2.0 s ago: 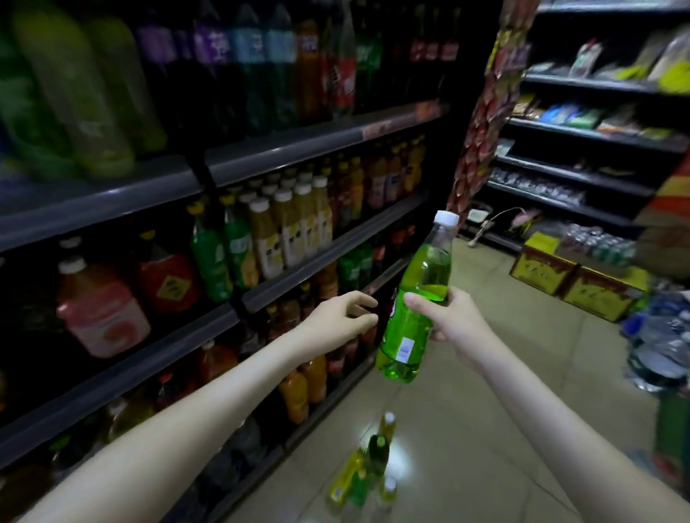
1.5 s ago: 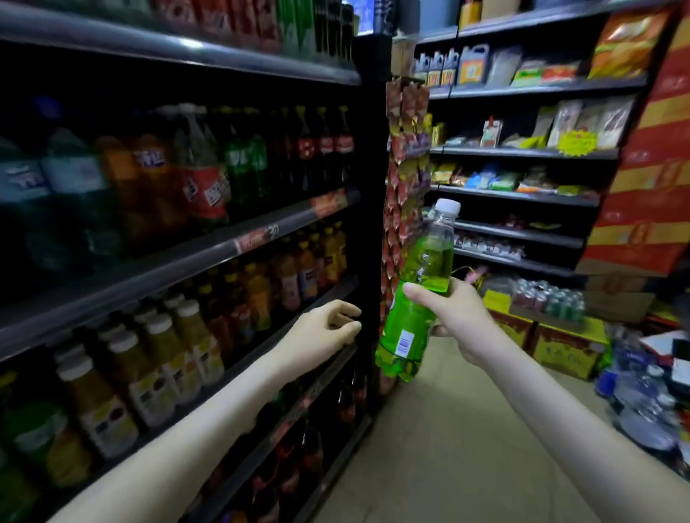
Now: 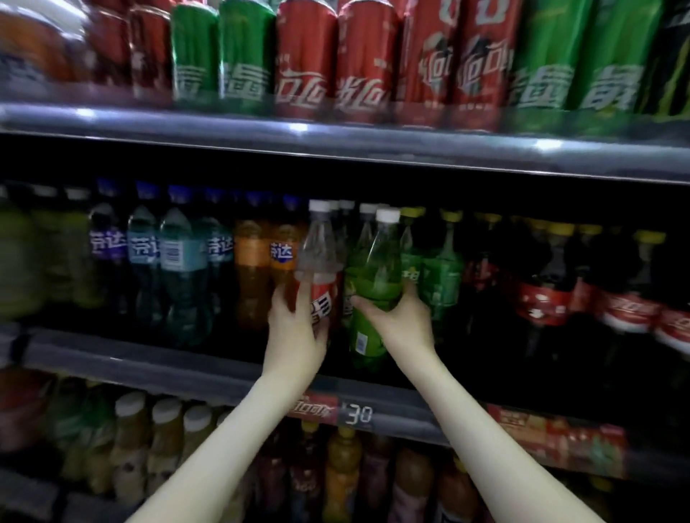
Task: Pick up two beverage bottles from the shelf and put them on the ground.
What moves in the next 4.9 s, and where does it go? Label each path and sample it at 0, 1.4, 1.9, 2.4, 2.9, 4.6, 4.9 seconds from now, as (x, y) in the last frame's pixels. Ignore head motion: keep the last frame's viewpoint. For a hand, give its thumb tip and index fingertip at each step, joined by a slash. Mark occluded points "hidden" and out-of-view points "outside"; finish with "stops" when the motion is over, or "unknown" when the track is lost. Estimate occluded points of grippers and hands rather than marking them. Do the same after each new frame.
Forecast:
left hand: (327, 319)/(307, 269) outside outside outside outside outside outside
right hand: (351, 294)/(386, 278) outside outside outside outside outside outside

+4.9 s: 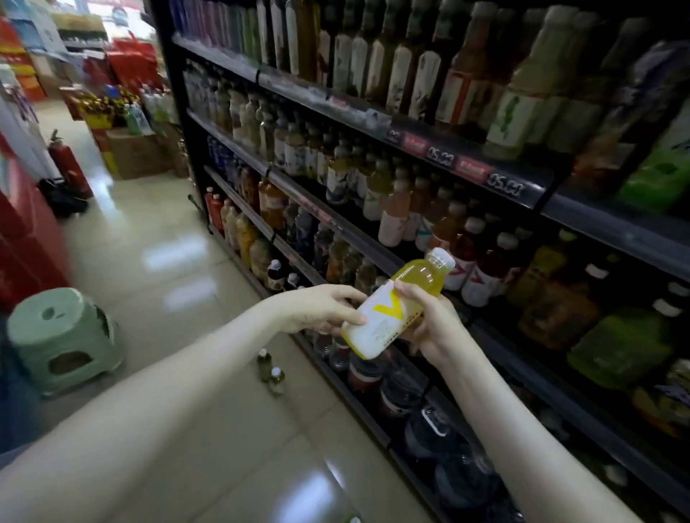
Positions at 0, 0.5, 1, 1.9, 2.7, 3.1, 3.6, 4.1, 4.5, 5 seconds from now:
yellow vitamin drink bottle with white V label: (396, 305) (323, 232) (336, 199) (378, 202) stops
tea bottle with white, orange and green label: (277, 381) (277, 381) (277, 381) (277, 381) (277, 381) (277, 381) (276, 378) (252, 287) (239, 229) (267, 199)
left hand: (372, 325)/(376, 311) (316, 252)/(318, 231) (320, 204)/(331, 184) (375, 207)/(372, 190) (305, 243)/(313, 235) (248, 307)/(256, 305) (238, 348)/(244, 342) (239, 286)/(252, 278) (234, 207)/(243, 217) (263, 187)/(271, 190)
right hand: (394, 284)/(392, 285) (304, 229)/(327, 215) (314, 195)/(339, 190) (388, 195)/(397, 204) (338, 255)/(364, 243) (264, 333)/(274, 329) (272, 373)/(278, 371) (245, 270)/(251, 266) (243, 189)/(246, 198) (274, 160)/(272, 167)

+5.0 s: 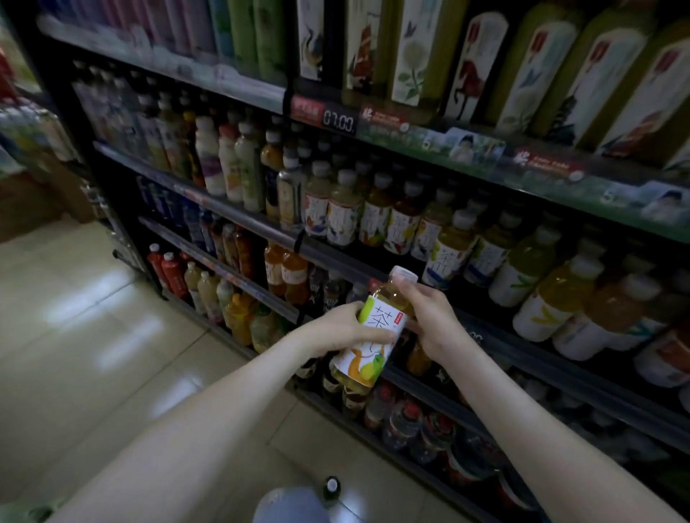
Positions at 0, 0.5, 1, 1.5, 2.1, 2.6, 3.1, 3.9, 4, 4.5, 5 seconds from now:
tea bottle with white, orange and green label: (373, 332) (359, 264) (381, 232) (387, 225) (341, 223) (330, 215) (343, 217) (356, 220) (358, 220) (360, 226) (360, 226)
left hand: (398, 338)/(385, 322) (368, 279)/(364, 255) (348, 210)/(376, 171) (343, 223)/(369, 205) (346, 234)/(344, 202) (338, 228)/(333, 195) (347, 229)/(345, 197) (331, 237)/(335, 193) (334, 240)/(334, 195) (312, 323)/(332, 288) (299, 465)/(299, 443)
right hand: (394, 276)/(386, 285) (379, 231)/(388, 235) (394, 224)/(410, 218) (393, 218)/(409, 213) (375, 198)/(390, 173) (378, 232)/(388, 200) (376, 198)/(382, 167) (347, 214)/(373, 197) (349, 214)/(378, 200) (349, 300)/(360, 277) (329, 487)/(338, 464)

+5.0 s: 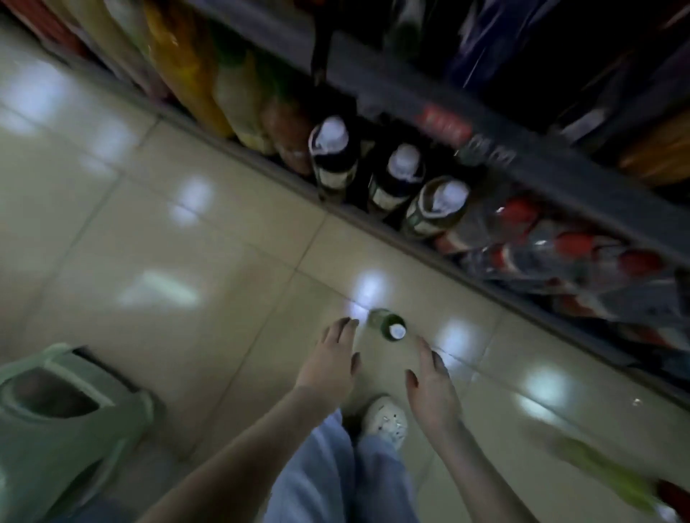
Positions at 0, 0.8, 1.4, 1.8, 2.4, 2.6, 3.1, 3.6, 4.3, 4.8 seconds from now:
tea bottle with dark green label and white cap: (387, 325) (415, 390) hidden hidden hidden hidden hidden hidden hidden hidden
lime green jasmine tea bottle: (609, 474) (609, 474) (609, 474) hidden hidden hidden hidden hidden hidden (633, 488)
left hand: (358, 346)/(352, 310) (385, 437)/(387, 333) unknown
right hand: (410, 369)/(420, 332) (468, 415)/(488, 404) unknown

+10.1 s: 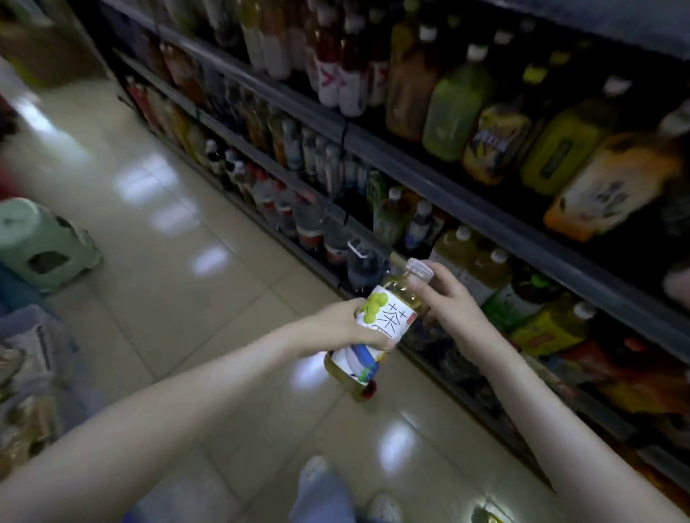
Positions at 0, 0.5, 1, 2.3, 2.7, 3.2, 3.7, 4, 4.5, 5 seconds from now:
tea bottle with white and blue grape label: (376, 329) (209, 204) (188, 108) (214, 11) (221, 17) (227, 16) (229, 10) (229, 10) hidden hidden
tea bottle with white and blue grape label: hidden (205, 1) (205, 1) outside outside (215, 6) (221, 6) (221, 6) hidden hidden
left hand: (393, 351)/(386, 325) (205, 191)/(216, 197) (174, 85)/(199, 103) outside (185, 2)/outside outside (206, 16)/outside (217, 67)/(235, 58) (277, 233)/(300, 237) (355, 330)/(370, 332)
right hand: (409, 277)/(406, 263) (214, 132)/(224, 155) (188, 40)/(196, 59) outside outside (217, 12)/outside (212, 23)/outside (227, 78)/(245, 72) (285, 278)/(308, 279) (350, 375)/(366, 373)

